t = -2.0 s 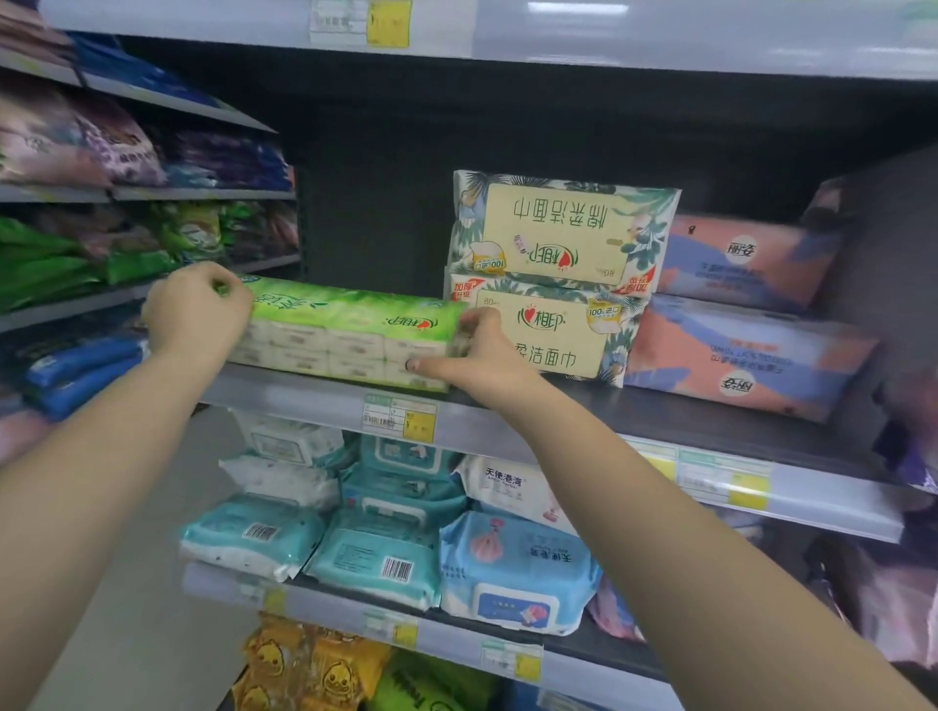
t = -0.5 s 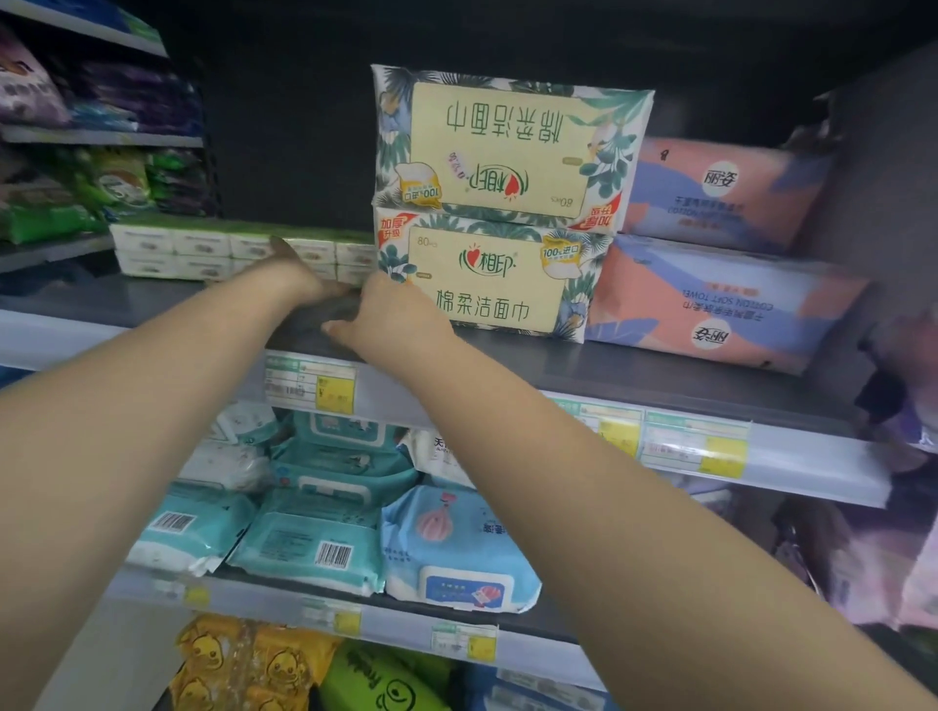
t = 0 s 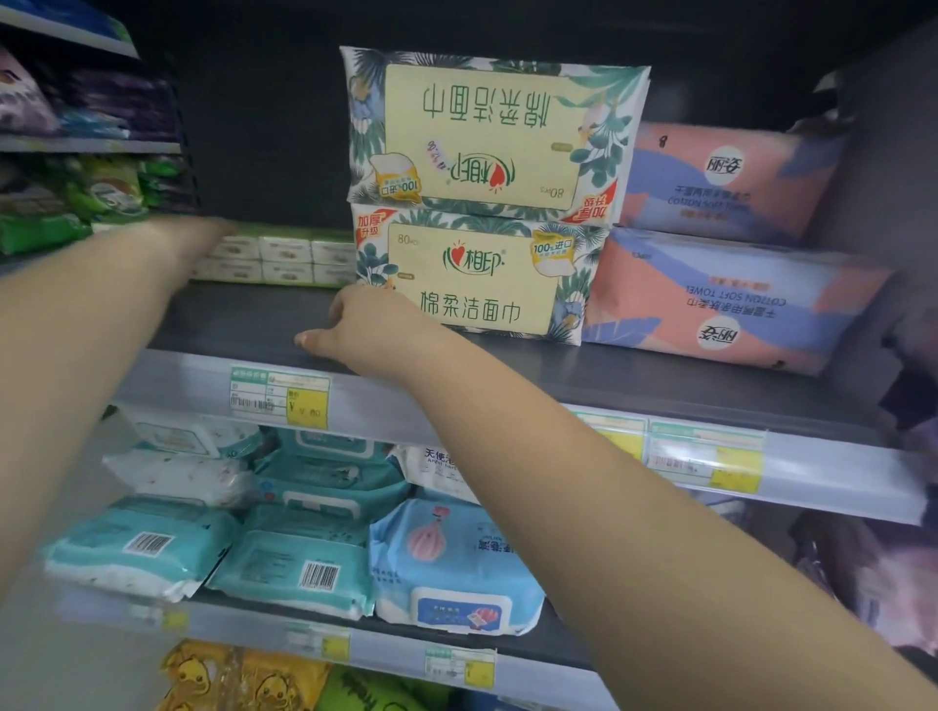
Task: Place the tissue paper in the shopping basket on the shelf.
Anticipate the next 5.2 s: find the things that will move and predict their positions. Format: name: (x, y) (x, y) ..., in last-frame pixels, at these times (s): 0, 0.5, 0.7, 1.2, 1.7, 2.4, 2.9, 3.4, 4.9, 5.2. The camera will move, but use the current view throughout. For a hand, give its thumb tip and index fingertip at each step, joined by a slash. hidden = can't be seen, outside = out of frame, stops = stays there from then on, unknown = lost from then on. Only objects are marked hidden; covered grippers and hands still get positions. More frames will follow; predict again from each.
long green tissue multipack: (241, 253) (265, 253) (250, 241) (220, 250) stops
right hand: (296, 326)/(338, 319) (296, 327)/(339, 319) (297, 327)/(337, 321) (299, 334)/(323, 312) (306, 328)/(314, 296) outside outside outside outside outside

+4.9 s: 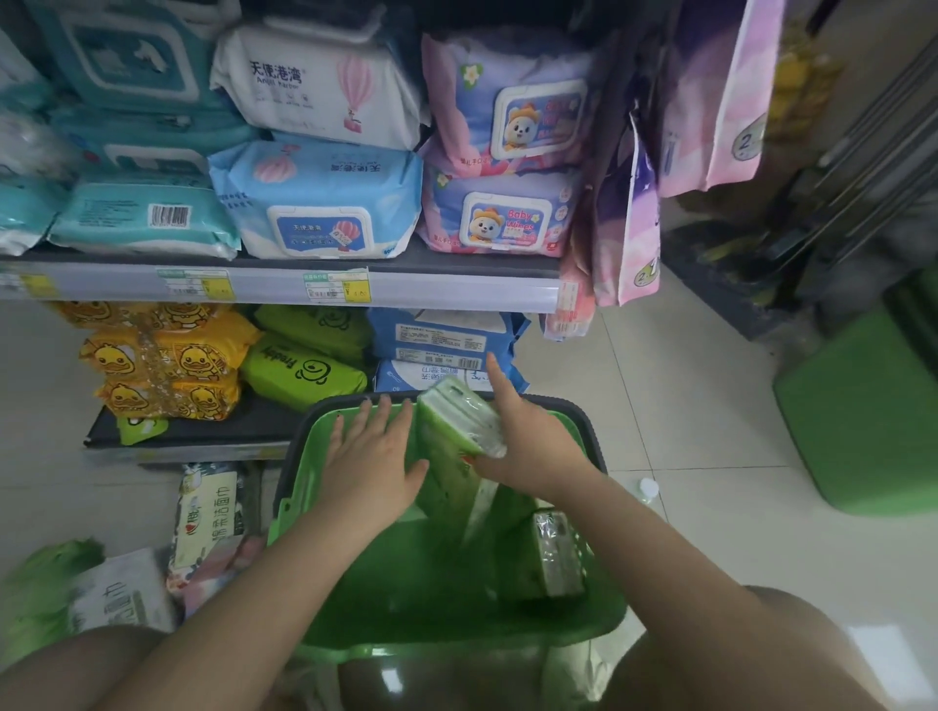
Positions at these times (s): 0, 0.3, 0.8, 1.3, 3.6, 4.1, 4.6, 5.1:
long green tissue multipack: (460, 454) (433, 451) (163, 193) hidden outside outside outside outside
left hand: (432, 447)/(405, 380) (435, 453)/(409, 406) (231, 348)/(277, 262) unknown
right hand: (470, 458)/(488, 346) (438, 388)/(482, 230) outside unknown

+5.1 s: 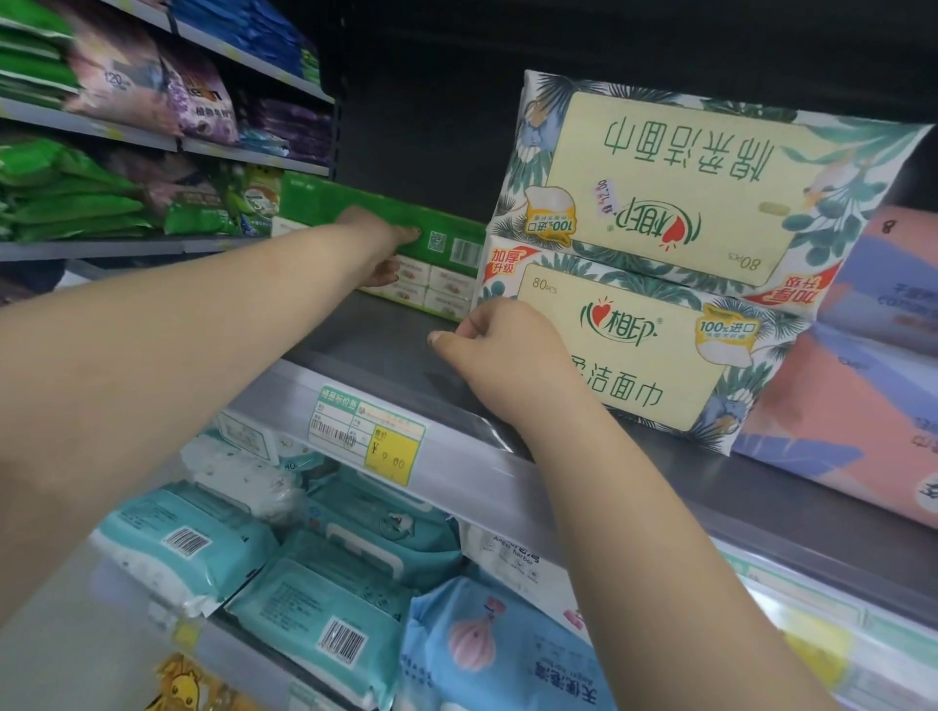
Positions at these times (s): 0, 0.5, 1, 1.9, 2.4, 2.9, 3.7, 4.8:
long green tissue multipack: (381, 220) (382, 219) (369, 197) stops
left hand: (423, 228)/(401, 241) (445, 257)/(427, 261) (427, 293)/(433, 215) outside outside outside outside unknown
right hand: (429, 326)/(452, 340) (442, 330)/(459, 327) (451, 325)/(466, 309) outside outside outside outside unknown

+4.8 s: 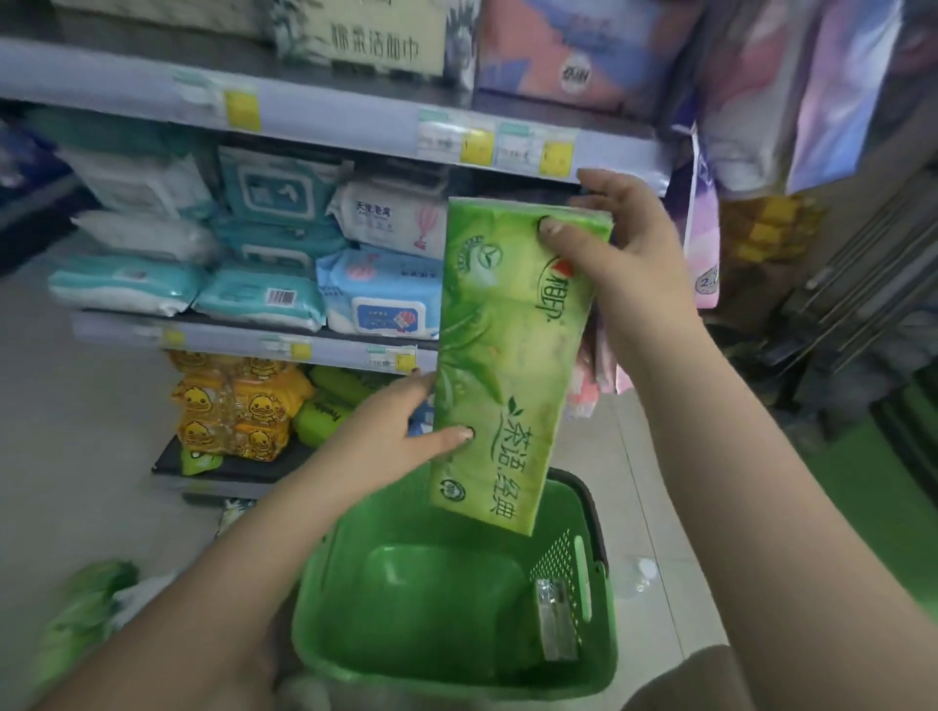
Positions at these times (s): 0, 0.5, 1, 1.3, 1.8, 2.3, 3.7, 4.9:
long green tissue multipack: (510, 364) (395, 245) outside outside outside outside (138, 4) (148, 13)
left hand: (474, 430)/(469, 380) (415, 339)/(381, 279) outside/(139, 2) outside outside outside (234, 20)/(208, 22) (444, 419)/(436, 380)
right hand: (533, 224)/(567, 177) outside outside outside (286, 34)/(304, 4) (320, 38)/(319, 39) (340, 62)/(317, 42) (509, 381)/(516, 379)

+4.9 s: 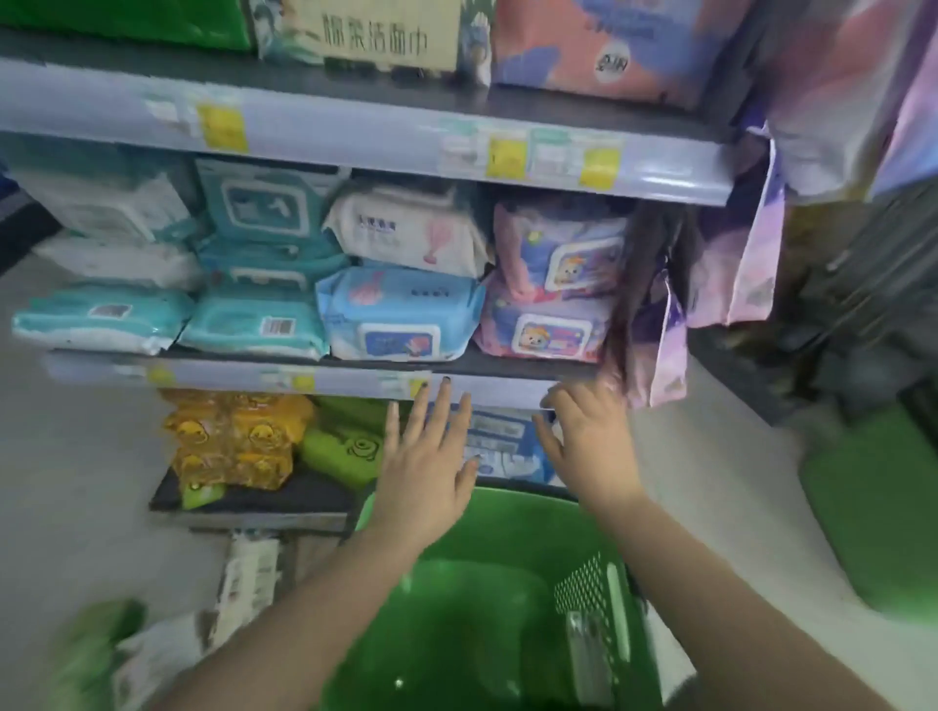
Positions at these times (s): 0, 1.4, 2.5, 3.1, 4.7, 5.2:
long green tissue multipack: (586, 657) (553, 655) (464, 506) (267, 242) outside outside
left hand: (471, 462)/(458, 413) (476, 539)/(467, 485) (331, 485)/(298, 417) (101, 339)/(28, 264) outside outside
right hand: (542, 415)/(548, 411) (578, 646)/(559, 597) (534, 425)/(567, 356) (499, 164)/(521, 122) outside outside

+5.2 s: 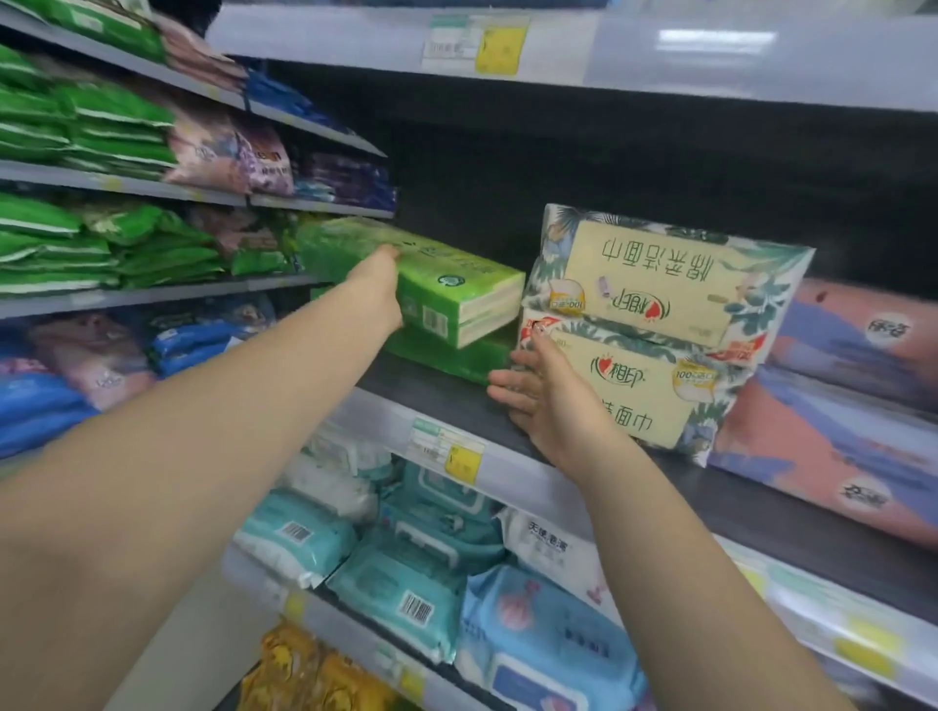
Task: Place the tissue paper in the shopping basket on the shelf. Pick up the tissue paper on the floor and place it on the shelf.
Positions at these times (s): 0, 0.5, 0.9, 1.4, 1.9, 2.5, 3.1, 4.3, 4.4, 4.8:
left hand: (407, 252)/(415, 262) (440, 266)/(429, 279) (490, 312)/(457, 305) (486, 365)/(432, 309) (478, 362)/(446, 310) (341, 545)/(303, 460) outside unknown
right hand: (527, 332)/(499, 355) (535, 336)/(501, 354) (539, 335)/(505, 352) (526, 338)/(505, 354) (497, 341)/(490, 359) (226, 544)/(304, 431) outside outside outside outside

